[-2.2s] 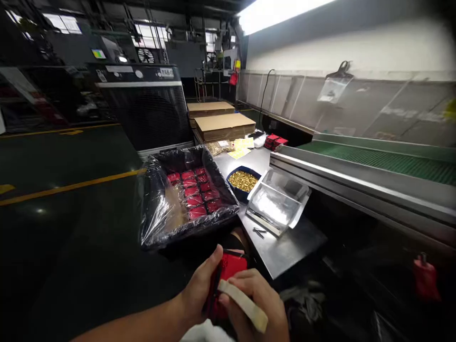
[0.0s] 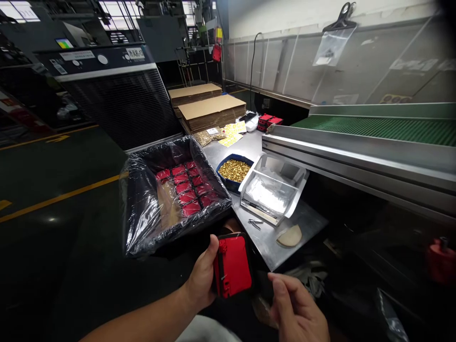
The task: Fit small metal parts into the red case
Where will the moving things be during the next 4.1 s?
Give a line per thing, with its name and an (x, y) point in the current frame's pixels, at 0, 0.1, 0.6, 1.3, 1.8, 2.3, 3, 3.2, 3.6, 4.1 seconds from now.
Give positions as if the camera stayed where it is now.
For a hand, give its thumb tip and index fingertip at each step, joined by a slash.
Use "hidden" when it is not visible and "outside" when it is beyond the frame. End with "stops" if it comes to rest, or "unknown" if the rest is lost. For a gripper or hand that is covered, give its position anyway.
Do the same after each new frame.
red and black plastic case: (233, 266) (235, 271) (245, 285) (249, 301) (251, 314) (227, 282) (222, 290) (221, 294) (220, 298) (228, 309)
metal nail clipper: (255, 223) (255, 223) (255, 223) (255, 223) (255, 223) (255, 223) (254, 229) (253, 230) (264, 233) (278, 270)
left hand: (218, 237)/(239, 247) (217, 240)/(242, 244) (248, 335)/(261, 259) outside/(262, 263) outside/(270, 279) (237, 335)/(238, 250) (231, 317)/(230, 255) (235, 330)/(230, 256) (235, 341)/(234, 258) outside/(242, 266)
right hand: (273, 279)/(270, 273) (271, 275)/(275, 259) (256, 287)/(254, 264) (240, 325)/(260, 263) (247, 310)/(264, 266) (261, 246)/(258, 236) (258, 234)/(259, 233) (256, 233)/(258, 233) (265, 235)/(263, 237) (286, 271)/(282, 259)

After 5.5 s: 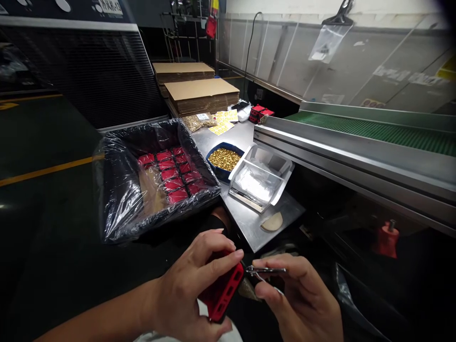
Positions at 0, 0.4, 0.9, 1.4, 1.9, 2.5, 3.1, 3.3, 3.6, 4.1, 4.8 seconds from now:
red and black plastic case: (223, 293) (225, 293) (223, 291) (225, 293) (213, 285) (213, 281) (211, 294) (215, 301) (211, 308) (209, 313) (218, 290)
metal nail clipper: (265, 273) (263, 277) (269, 277) (270, 275) (260, 245) (257, 249) (268, 247) (272, 246) (268, 253) (269, 256) (245, 271)
left hand: (225, 317)/(244, 256) (227, 322)/(245, 259) (225, 310)/(243, 258) (230, 316)/(244, 261) (193, 259)/(225, 238) (194, 232)/(233, 239) (227, 292)/(221, 267) (229, 286)/(224, 274) (224, 289)/(218, 282) (234, 273)/(238, 292) (212, 232)/(231, 249)
right hand: (261, 285)/(268, 267) (258, 294)/(264, 272) (268, 282)/(274, 272) (268, 278)/(273, 273) (253, 245)/(260, 241) (251, 252)/(258, 254) (261, 247)/(265, 250) (265, 249)/(270, 249) (262, 252)/(265, 253) (263, 253)/(265, 252) (238, 277)/(232, 267)

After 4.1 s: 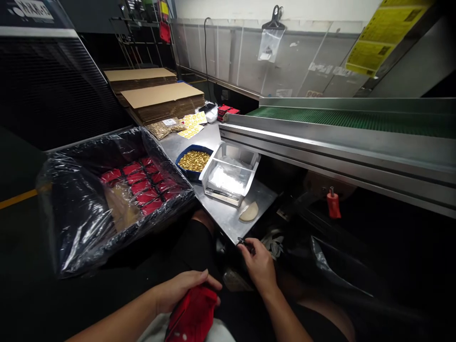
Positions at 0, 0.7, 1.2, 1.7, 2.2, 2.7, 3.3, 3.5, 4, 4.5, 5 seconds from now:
red and black plastic case: (192, 315) (197, 289) (195, 301) (198, 304) (198, 288) (199, 286) (202, 301) (202, 303) (205, 304) (199, 290) (196, 286)
metal nail clipper: (244, 243) (209, 264) (197, 264) (201, 267) (201, 268) (200, 268) (203, 264) (201, 263) (211, 258) (206, 269) (201, 273)
left hand: (213, 268)/(223, 286) (187, 234)/(209, 246) (189, 237)/(211, 251) (194, 239)/(215, 254) (187, 232)/(211, 243) (191, 230)/(212, 242) (194, 235)/(218, 249) (195, 235)/(218, 249) (195, 236)/(218, 254) (184, 228)/(213, 244) (183, 227)/(211, 241)
right hand: (243, 243)/(246, 241) (211, 270)/(206, 262) (203, 271)/(193, 264) (209, 270)/(199, 273) (202, 271)/(197, 271) (202, 273)/(196, 281) (211, 271)/(202, 256) (210, 271)/(201, 256) (222, 267)/(213, 254) (212, 274)/(205, 277) (204, 278)/(201, 270)

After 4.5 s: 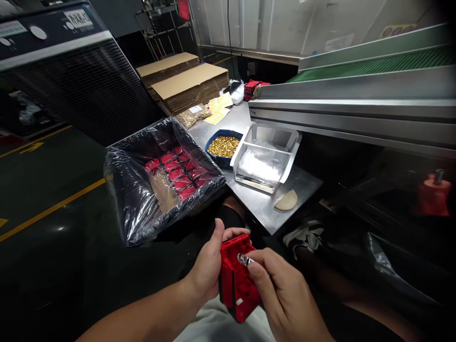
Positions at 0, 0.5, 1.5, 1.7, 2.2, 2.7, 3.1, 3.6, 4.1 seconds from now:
red and black plastic case: (238, 279) (235, 275) (242, 292) (243, 289) (260, 276) (268, 276) (269, 270) (274, 271) (281, 286)
metal nail clipper: (245, 260) (240, 263) (239, 250) (262, 247) (289, 246) (282, 243) (288, 237) (304, 242) (305, 239)
left hand: (218, 215)/(248, 233) (218, 215)/(245, 230) (231, 223)/(250, 250) (227, 221)/(255, 246) (239, 236)/(245, 235) (266, 274)/(267, 254) (282, 298)/(263, 261) (262, 279)/(257, 254) (284, 329)/(271, 294)
right hand: (253, 267)/(244, 268) (243, 269)/(238, 259) (254, 261)/(242, 246) (271, 261)/(268, 245) (295, 247)/(283, 254) (288, 238)/(280, 253) (293, 231)/(284, 242) (305, 235)/(297, 245) (309, 230)/(300, 241)

